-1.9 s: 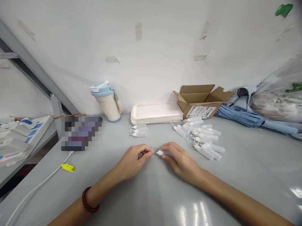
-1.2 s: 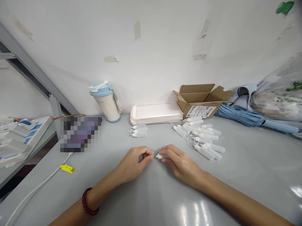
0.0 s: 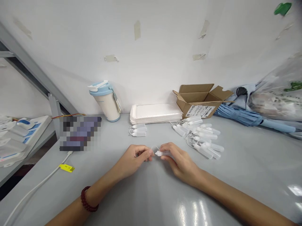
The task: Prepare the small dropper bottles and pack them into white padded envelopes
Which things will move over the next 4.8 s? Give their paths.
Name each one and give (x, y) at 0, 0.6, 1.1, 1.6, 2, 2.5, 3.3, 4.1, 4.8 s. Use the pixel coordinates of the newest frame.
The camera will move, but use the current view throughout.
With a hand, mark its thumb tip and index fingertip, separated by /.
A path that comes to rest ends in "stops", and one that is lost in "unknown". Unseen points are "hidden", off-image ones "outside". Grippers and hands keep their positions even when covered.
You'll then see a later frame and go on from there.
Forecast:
small translucent dropper bottle: (163, 153) (163, 153) (163, 154) (163, 154) (146, 139) (138, 138) stops
small translucent dropper bottle: (180, 131) (180, 131) (180, 131) (180, 131) (179, 131) (178, 132) (169, 142) (164, 149) (164, 150)
left hand: (152, 150)/(152, 161) (155, 158)/(155, 157) (153, 152)/(152, 161) (153, 152)/(153, 161) (137, 140)/(137, 145) (131, 141)/(131, 145) (139, 145)/(143, 139) (149, 147)/(152, 152) (149, 147)/(153, 152)
right hand: (166, 156)/(160, 153) (164, 156)/(160, 154) (165, 157)/(160, 155) (165, 157)/(160, 155) (170, 139)/(170, 131) (176, 138)/(175, 136) (170, 143)/(171, 144) (163, 151)/(162, 150) (163, 151)/(162, 150)

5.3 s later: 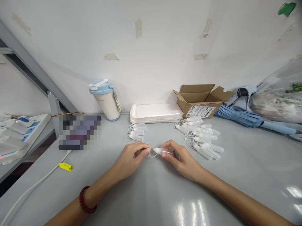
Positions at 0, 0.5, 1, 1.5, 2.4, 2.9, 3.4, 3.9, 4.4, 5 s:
small translucent dropper bottle: (163, 151) (163, 153) (163, 154) (162, 155) (162, 154) (155, 151) (138, 143) stops
left hand: (149, 149)/(153, 154) (150, 152)/(156, 157) (151, 153)/(156, 159) (152, 157)/(156, 159) (149, 153)/(151, 157) (142, 149)/(143, 154) (127, 139)/(125, 142) (138, 148)/(137, 144) (134, 143)/(134, 140) (135, 144)/(133, 141)
right hand: (162, 153)/(162, 153) (161, 155)/(162, 155) (161, 155)/(162, 156) (160, 156)/(160, 156) (161, 158)/(159, 154) (163, 154)/(160, 151) (167, 149)/(163, 146) (185, 131)/(182, 126) (184, 133)/(179, 129) (185, 134)/(179, 133)

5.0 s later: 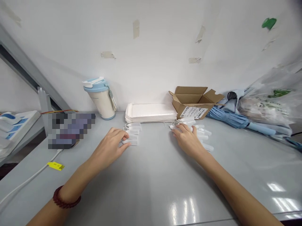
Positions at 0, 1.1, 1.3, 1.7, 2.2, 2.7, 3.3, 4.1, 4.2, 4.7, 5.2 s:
small translucent dropper bottle: (176, 129) (156, 146) (155, 148) (155, 150) (155, 150) (155, 151) (155, 151) (154, 152) (154, 153) (156, 149) (155, 152)
left hand: (129, 143)/(128, 140) (141, 146)/(145, 148) (143, 145)/(145, 149) (143, 144)/(144, 151) (144, 145)/(144, 154) (144, 145)/(146, 152) (144, 146)/(147, 153) (145, 150)/(146, 156) (145, 151)/(146, 157) (145, 146)/(146, 149) (144, 150)/(146, 156)
right hand: (178, 133)/(172, 133) (160, 146)/(157, 146) (159, 147)/(156, 148) (158, 148)/(155, 149) (158, 147)/(155, 149) (159, 147)/(155, 151) (159, 147)/(155, 150) (157, 148)/(159, 149) (156, 149)/(159, 151) (159, 145)/(161, 150) (158, 148)/(160, 153)

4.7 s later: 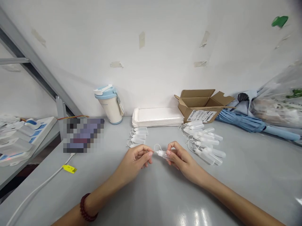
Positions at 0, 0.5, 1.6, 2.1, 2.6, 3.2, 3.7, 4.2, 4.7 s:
small translucent dropper bottle: (164, 154) (163, 158) (164, 160) (141, 130) stops
small translucent dropper bottle: hidden hidden hidden hidden hidden (192, 123) (166, 150) stops
left hand: (152, 151)/(153, 154) (151, 155)/(154, 161) (152, 157)/(156, 162) (131, 131)/(133, 131) (129, 131)/(128, 119) (136, 136)/(135, 127) (151, 155)/(154, 153) (152, 157)/(154, 161) (150, 152)/(152, 156)
right hand: (167, 150)/(168, 155) (165, 153)/(168, 159) (165, 154)/(168, 160) (183, 133)/(184, 134) (197, 125)/(190, 121) (196, 125)/(190, 120) (168, 148)/(166, 150) (170, 145)/(168, 150) (170, 145)/(168, 152)

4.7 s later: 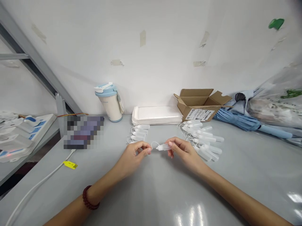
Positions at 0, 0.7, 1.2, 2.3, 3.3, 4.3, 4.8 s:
small translucent dropper bottle: (165, 147) (165, 147) (164, 148) (163, 153) (161, 149) (140, 130) hidden
left hand: (150, 148)/(151, 153) (151, 149)/(151, 154) (150, 149)/(151, 154) (153, 154)/(153, 160) (153, 150)/(151, 157) (131, 127)/(135, 126) unknown
right hand: (168, 141)/(167, 148) (169, 141)/(167, 149) (167, 145)/(166, 151) (165, 149)/(164, 154) (163, 148)/(162, 152) (165, 145)/(164, 146) (164, 146)/(163, 147)

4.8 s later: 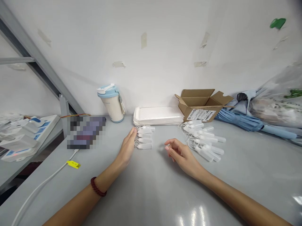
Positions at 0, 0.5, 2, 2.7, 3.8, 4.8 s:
small translucent dropper bottle: hidden hidden (189, 127) (167, 144) (165, 147) (164, 152)
right hand: (166, 146)/(165, 147) (166, 147)/(165, 148) (189, 129)/(186, 127) (172, 142)/(168, 143) (170, 145)/(165, 146) (169, 151)/(166, 152)

